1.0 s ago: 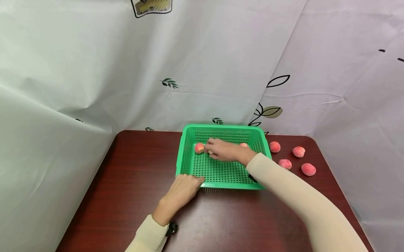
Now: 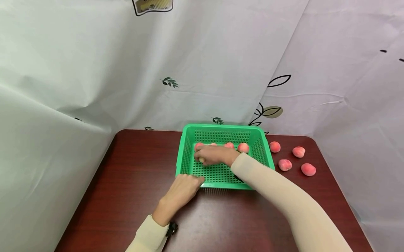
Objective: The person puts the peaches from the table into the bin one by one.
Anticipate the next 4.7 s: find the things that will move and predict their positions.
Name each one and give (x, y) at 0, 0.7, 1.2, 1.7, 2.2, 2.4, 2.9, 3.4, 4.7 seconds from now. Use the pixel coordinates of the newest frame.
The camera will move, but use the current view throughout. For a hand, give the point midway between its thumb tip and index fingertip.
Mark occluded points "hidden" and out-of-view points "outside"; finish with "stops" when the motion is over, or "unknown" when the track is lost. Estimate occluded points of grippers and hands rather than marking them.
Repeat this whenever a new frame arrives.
right hand: (197, 165) (193, 168) (192, 169) (190, 169) (190, 168) (189, 166) (194, 159) (206, 153) (263, 147)

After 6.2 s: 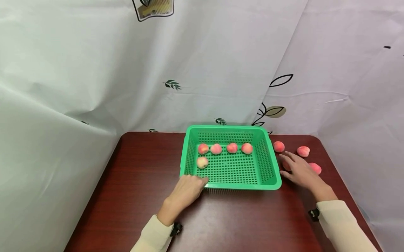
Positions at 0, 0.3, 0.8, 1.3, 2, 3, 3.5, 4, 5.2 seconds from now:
pink-red peach: (287, 165) (287, 165) (286, 166) (287, 166) hidden (290, 150) (279, 147) (263, 145) (231, 157)
right hand: (280, 165) (281, 165) (279, 165) (281, 166) (284, 166) (283, 150) (271, 147) (255, 147) (224, 162)

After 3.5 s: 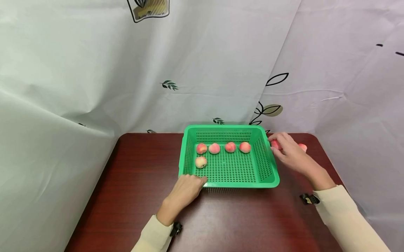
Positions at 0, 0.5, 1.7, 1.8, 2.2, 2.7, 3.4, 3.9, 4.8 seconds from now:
pink-red peach: (276, 145) (261, 144) (229, 156) (228, 157) (222, 158) (215, 159) (215, 162) stops
right hand: (269, 145) (253, 146) (222, 161) (221, 162) (217, 160) (212, 164) (212, 167) (211, 167) (208, 166)

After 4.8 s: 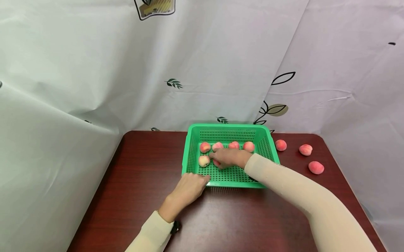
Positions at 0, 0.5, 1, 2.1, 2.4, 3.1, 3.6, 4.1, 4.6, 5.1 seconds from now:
right hand: (211, 165) (212, 161) (213, 159) (245, 133) (262, 124) (282, 125) (280, 133) (275, 139) (272, 143) (271, 146)

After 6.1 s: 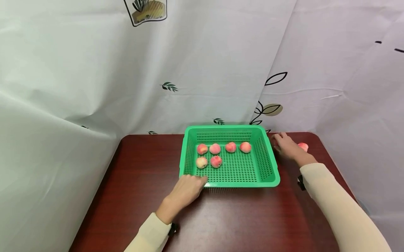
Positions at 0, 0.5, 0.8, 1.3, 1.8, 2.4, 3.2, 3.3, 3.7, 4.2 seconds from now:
red peach: (275, 143) (277, 136) (279, 131) (269, 130) (257, 135) (243, 145) (233, 155) (233, 155) (230, 156) (229, 160)
right hand: (273, 143) (273, 135) (274, 131) (265, 128) (251, 135) (235, 148) (228, 159) (228, 159) (227, 161) (227, 166)

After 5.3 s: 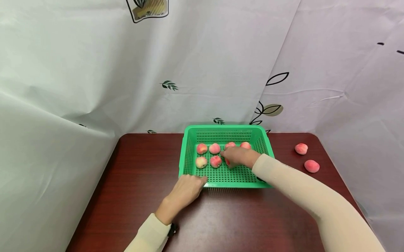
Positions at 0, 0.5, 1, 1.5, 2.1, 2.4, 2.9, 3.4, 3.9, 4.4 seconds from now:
right hand: (223, 162) (228, 164) (225, 162) (223, 151) (237, 132) (254, 129) (272, 129) (290, 137) (299, 150) (300, 163)

